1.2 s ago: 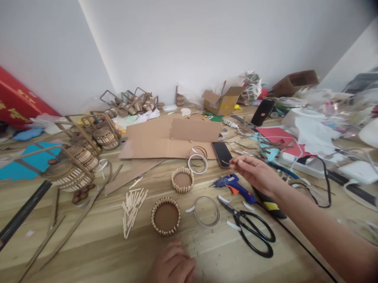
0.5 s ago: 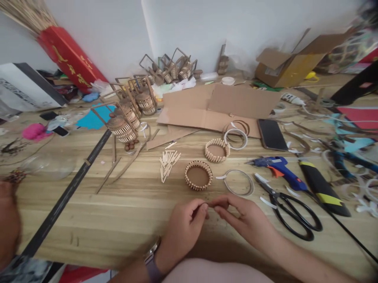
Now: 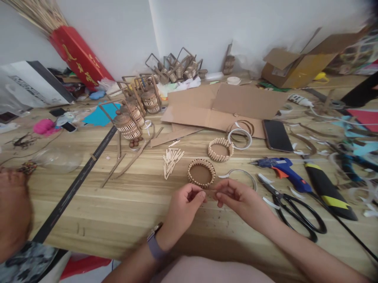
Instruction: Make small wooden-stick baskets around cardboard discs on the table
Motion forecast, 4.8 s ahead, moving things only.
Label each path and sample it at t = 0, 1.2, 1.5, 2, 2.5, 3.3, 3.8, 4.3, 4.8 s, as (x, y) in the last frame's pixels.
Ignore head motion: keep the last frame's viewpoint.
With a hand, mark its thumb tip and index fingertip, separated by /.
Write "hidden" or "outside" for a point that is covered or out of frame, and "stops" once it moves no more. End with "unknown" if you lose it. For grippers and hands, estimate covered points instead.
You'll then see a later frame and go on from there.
small brown strip: (210, 193) (228, 209) (240, 215) (248, 222) (255, 224) (253, 210) (249, 208) stops
black scissors: (287, 207) (297, 244) (275, 249) (285, 259) (302, 261) (282, 251) (279, 251) (280, 252) (283, 252)
left hand: (204, 192)/(205, 196) (237, 211)/(225, 213) (245, 222)/(238, 223) (256, 233)/(255, 236) (263, 219)/(253, 216) (264, 210)/(246, 208) (258, 207)/(244, 207) (255, 206)/(241, 206) (257, 210)/(243, 209)
right hand: (215, 194)/(216, 193) (282, 259)/(272, 222) (264, 267)/(248, 235) (274, 275)/(260, 257) (282, 273)/(270, 238) (258, 259)/(257, 235) (260, 261)/(256, 237) (262, 262)/(259, 251) (265, 264)/(256, 239)

